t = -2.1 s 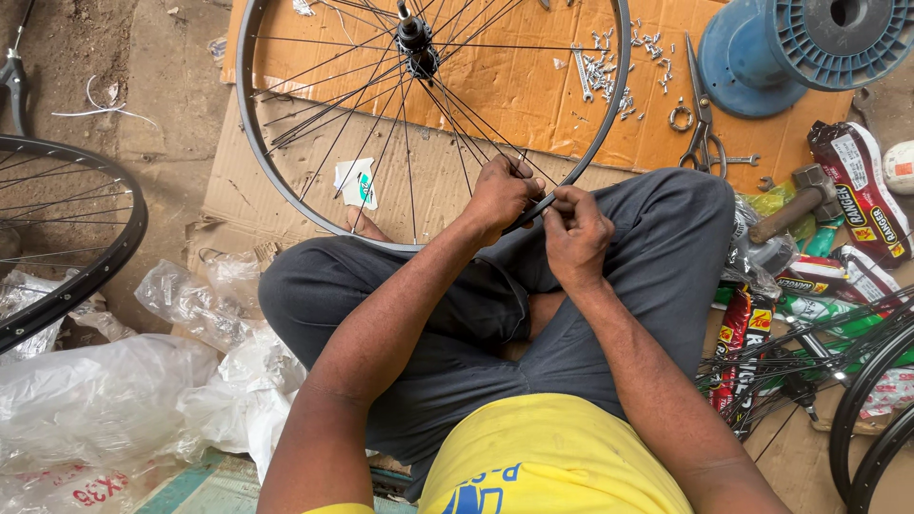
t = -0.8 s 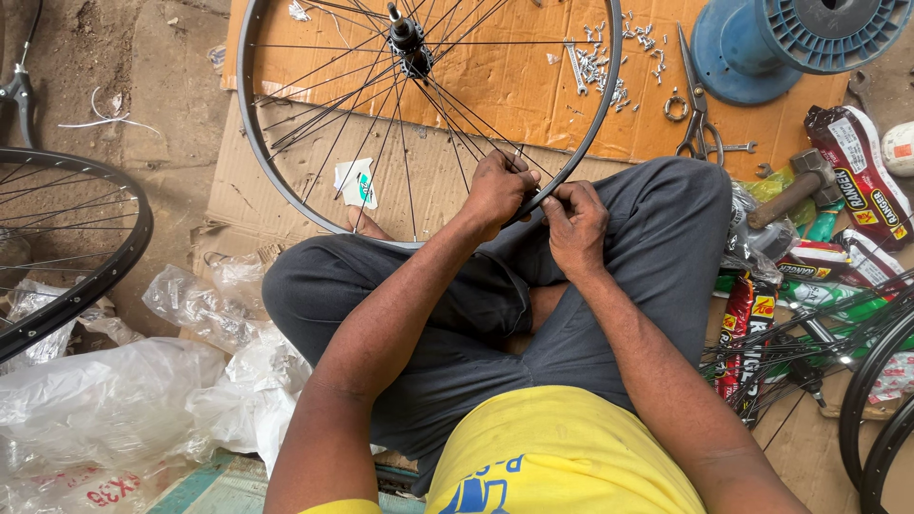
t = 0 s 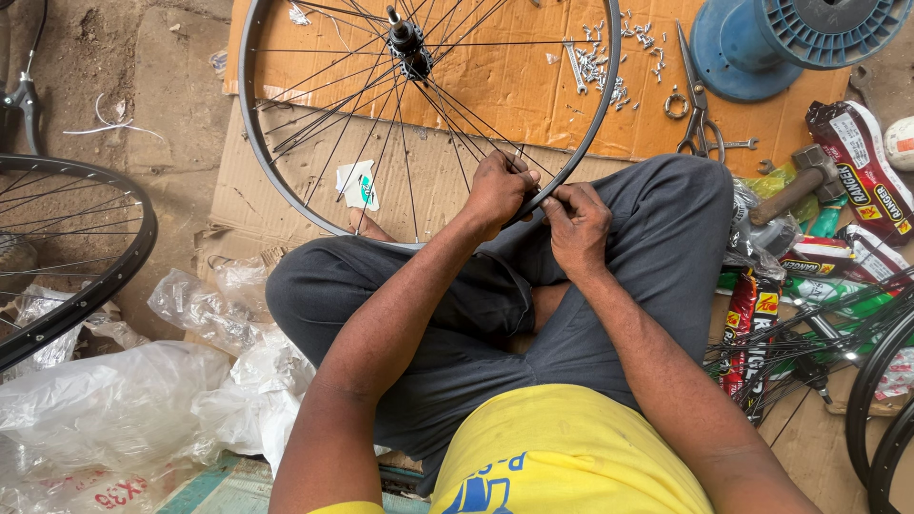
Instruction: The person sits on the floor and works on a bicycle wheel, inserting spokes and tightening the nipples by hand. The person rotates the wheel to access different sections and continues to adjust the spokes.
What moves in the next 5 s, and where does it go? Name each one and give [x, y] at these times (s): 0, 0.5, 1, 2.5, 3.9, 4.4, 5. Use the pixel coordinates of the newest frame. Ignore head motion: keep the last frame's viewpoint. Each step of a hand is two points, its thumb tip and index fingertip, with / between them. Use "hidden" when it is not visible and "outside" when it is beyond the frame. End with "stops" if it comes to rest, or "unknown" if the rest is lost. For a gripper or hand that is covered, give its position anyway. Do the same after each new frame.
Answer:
left hand: [535, 167]/[525, 171] [539, 184]/[534, 191] [541, 171]/[522, 187] [550, 179]/[541, 185] [464, 115]/[445, 101] [325, 84]/[317, 61] [350, 107]/[347, 116]
right hand: [544, 197]/[547, 199] [546, 197]/[545, 196] [548, 197]/[545, 197] [552, 195]/[549, 197] [580, 91]/[603, 82] [566, 101]/[585, 96] [567, 108]/[587, 103]

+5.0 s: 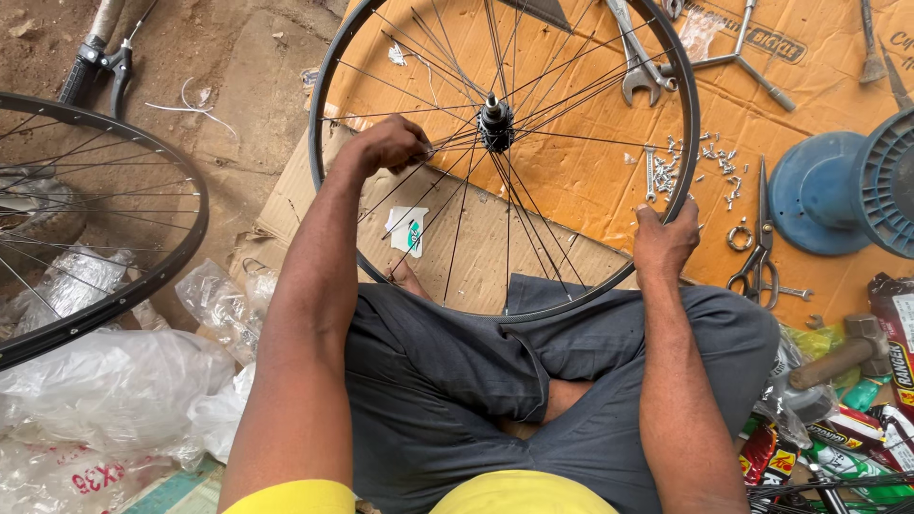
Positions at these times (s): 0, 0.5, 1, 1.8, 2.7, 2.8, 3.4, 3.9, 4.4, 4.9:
partly laced bicycle wheel with black hub: [500, 131] [483, 107] [492, 121] [480, 117] [476, 117] [463, 108] [444, 108] [436, 105] stops
left hand: [435, 151]/[428, 157] [403, 76]/[389, 78] [549, 261]/[540, 249] [508, 165]/[499, 161] [475, 160]/[485, 159] [469, 156]/[477, 151] [460, 152]/[453, 151] [469, 153]/[467, 152] [455, 144]/[468, 151] [459, 144]/[474, 153]
right hand: [642, 210]/[663, 211] [597, 232]/[617, 226] [634, 223]/[670, 201] [572, 159]/[567, 152] [490, 91]/[484, 77] [479, 81]/[479, 63] [531, 145]/[503, 158] [454, 129]/[467, 123] [466, 100]/[457, 79] [474, 105]/[460, 88]

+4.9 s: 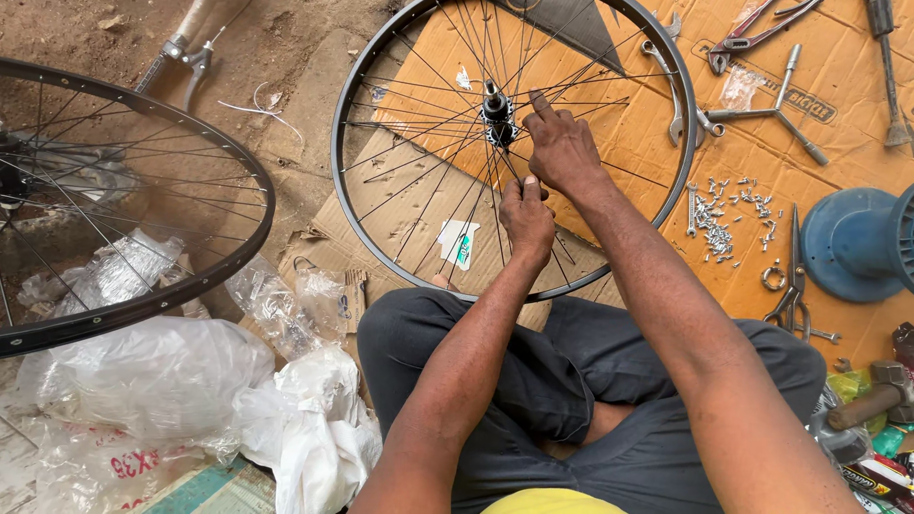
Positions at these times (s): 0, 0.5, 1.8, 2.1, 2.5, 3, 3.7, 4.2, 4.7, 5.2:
partly laced bicycle wheel with black hub: [508, 134] [513, 139] [516, 142] [521, 128] [547, 139] [522, 146] stops
handful of silver spoke nipples: hidden hidden hidden [726, 226] [736, 219] [734, 229] [726, 264] [642, 290] [639, 286] [641, 273]
small silver spanner: [691, 210] [691, 210] [691, 210] [691, 210] [716, 210] [710, 216] stops
left hand: [528, 178]/[539, 189] [527, 178]/[538, 191] [578, 225]/[580, 233] [591, 264]/[581, 273] [611, 259]/[604, 266] [608, 253]/[593, 247] [608, 247]/[597, 242] [617, 245]/[605, 246] [616, 244]/[603, 244] [614, 252]/[590, 246]
right hand: [544, 144]/[532, 127] [541, 174]/[545, 162] [656, 165]/[662, 145] [753, 237]/[768, 215] [712, 248]/[715, 202] [724, 231]/[725, 223] [734, 248]/[739, 241] [626, 285]/[632, 277] [614, 276]/[622, 277] [610, 275]/[626, 271]

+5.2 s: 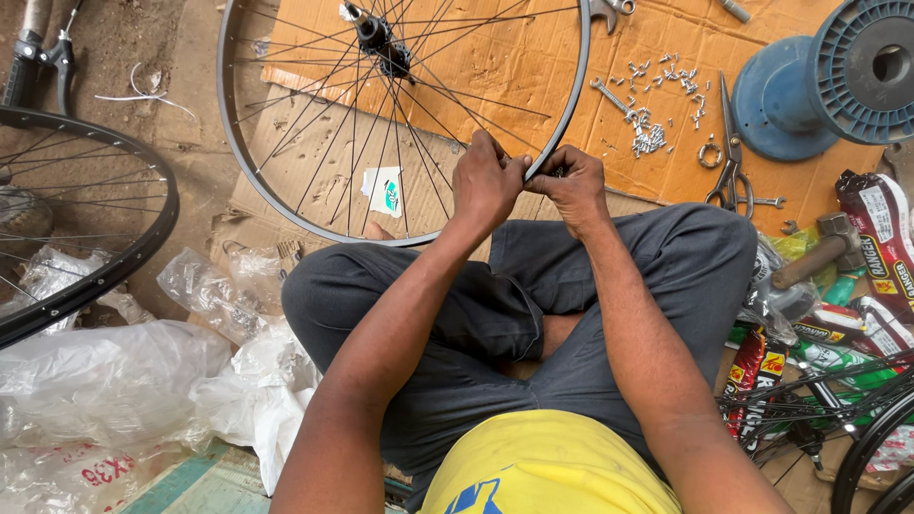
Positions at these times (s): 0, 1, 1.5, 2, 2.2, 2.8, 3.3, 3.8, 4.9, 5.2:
partly laced bicycle wheel with black hub: [398, 60] [402, 53] [401, 54] [402, 58] [397, 63] [407, 56] [424, 49] [413, 47] [409, 51] [406, 51]
handful of silver spoke nipples: [557, 171] [558, 172] [561, 174] [591, 167] [588, 168] [582, 169] [561, 190] [552, 187] [562, 177] [561, 174]
left hand: [524, 156]/[499, 156] [529, 155]/[512, 168] [535, 164]/[524, 169] [532, 158]/[514, 176] [527, 165]/[517, 177] [514, 184]/[500, 194] [514, 161]/[505, 162] [523, 156]/[508, 151] [539, 168]/[534, 176] [542, 163]/[534, 172]
right hand: [527, 182]/[541, 173] [535, 177]/[541, 171] [554, 169]/[558, 164] [588, 138]/[589, 130] [587, 138]/[588, 131] [578, 146]/[578, 141] [543, 188]/[549, 181] [529, 184]/[533, 183] [539, 185]/[547, 179] [544, 177]/[548, 175]

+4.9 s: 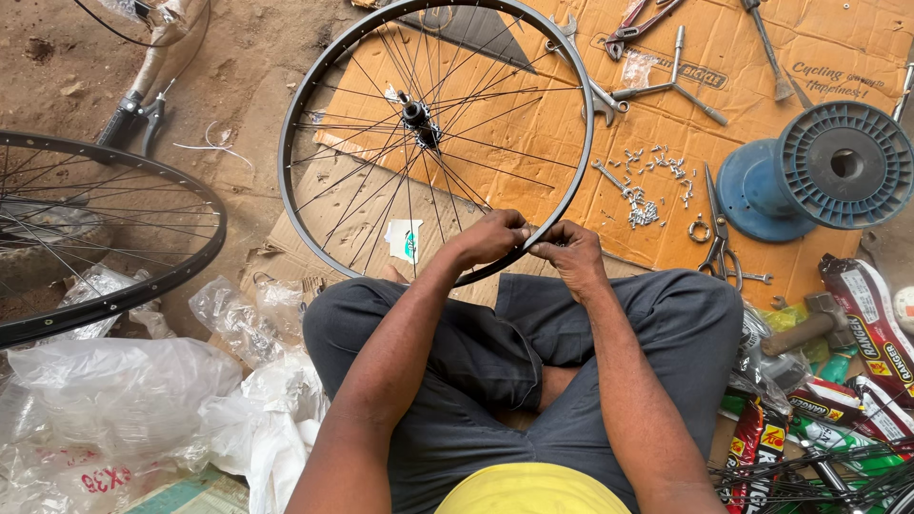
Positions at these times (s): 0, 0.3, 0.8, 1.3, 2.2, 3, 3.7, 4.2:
handful of silver spoke nipples: [554, 241] [553, 239] [584, 249] [593, 239] [592, 234] [579, 226] [575, 224] [572, 229]
left hand: [533, 232]/[530, 240] [536, 228]/[530, 237] [535, 222]/[519, 237] [539, 232]/[533, 240] [531, 237]/[523, 245] [462, 117]/[448, 122] [448, 154]/[467, 151] [479, 167]/[479, 175]
right hand: [534, 247]/[541, 242] [538, 240]/[542, 239] [574, 230]/[574, 225] [594, 221]/[597, 211] [592, 214]/[595, 209] [572, 206]/[574, 205] [568, 208]/[572, 208] [564, 215]/[566, 215]

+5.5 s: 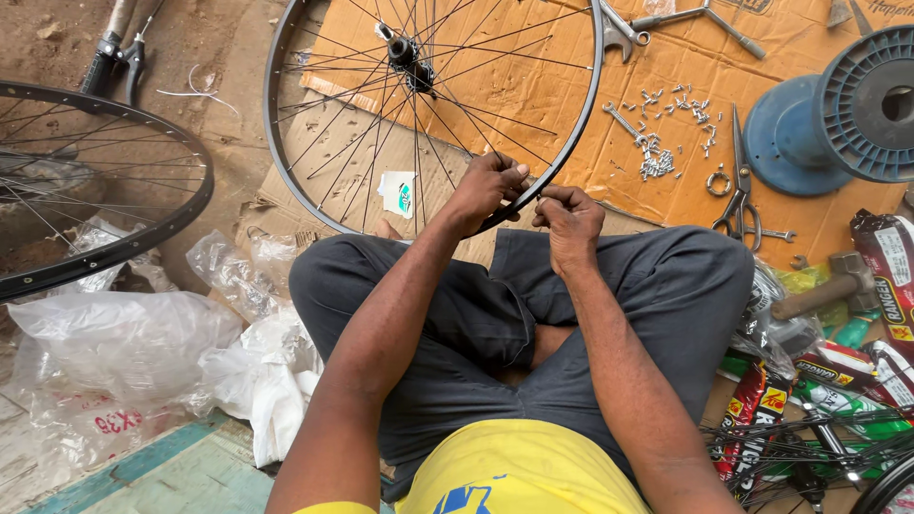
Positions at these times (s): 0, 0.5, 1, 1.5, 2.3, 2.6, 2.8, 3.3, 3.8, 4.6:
partly laced bicycle wheel with black hub: [427, 74] [418, 78] [417, 75] [420, 79] [435, 79] [434, 79] [425, 79] [428, 89] [426, 103] [440, 85]
handful of silver spoke nipples: [554, 206] [556, 204] [569, 192] [560, 200] [567, 202] [607, 196] [598, 187] [600, 196] [568, 215] [569, 217]
left hand: [525, 164]/[523, 176] [530, 165]/[524, 167] [532, 173]/[513, 173] [542, 180]/[533, 188] [543, 180]/[533, 187] [545, 180]/[532, 190] [543, 183]/[533, 191] [534, 192]/[523, 208] [502, 225]/[483, 227] [541, 188]/[530, 183]
right hand: [546, 199]/[545, 193] [535, 197]/[538, 196] [537, 194]/[553, 190] [538, 202]/[543, 197] [554, 200]/[555, 198] [615, 180]/[611, 169] [602, 174]/[604, 165] [605, 166]/[604, 164] [565, 199]/[565, 193] [548, 212]/[551, 208]

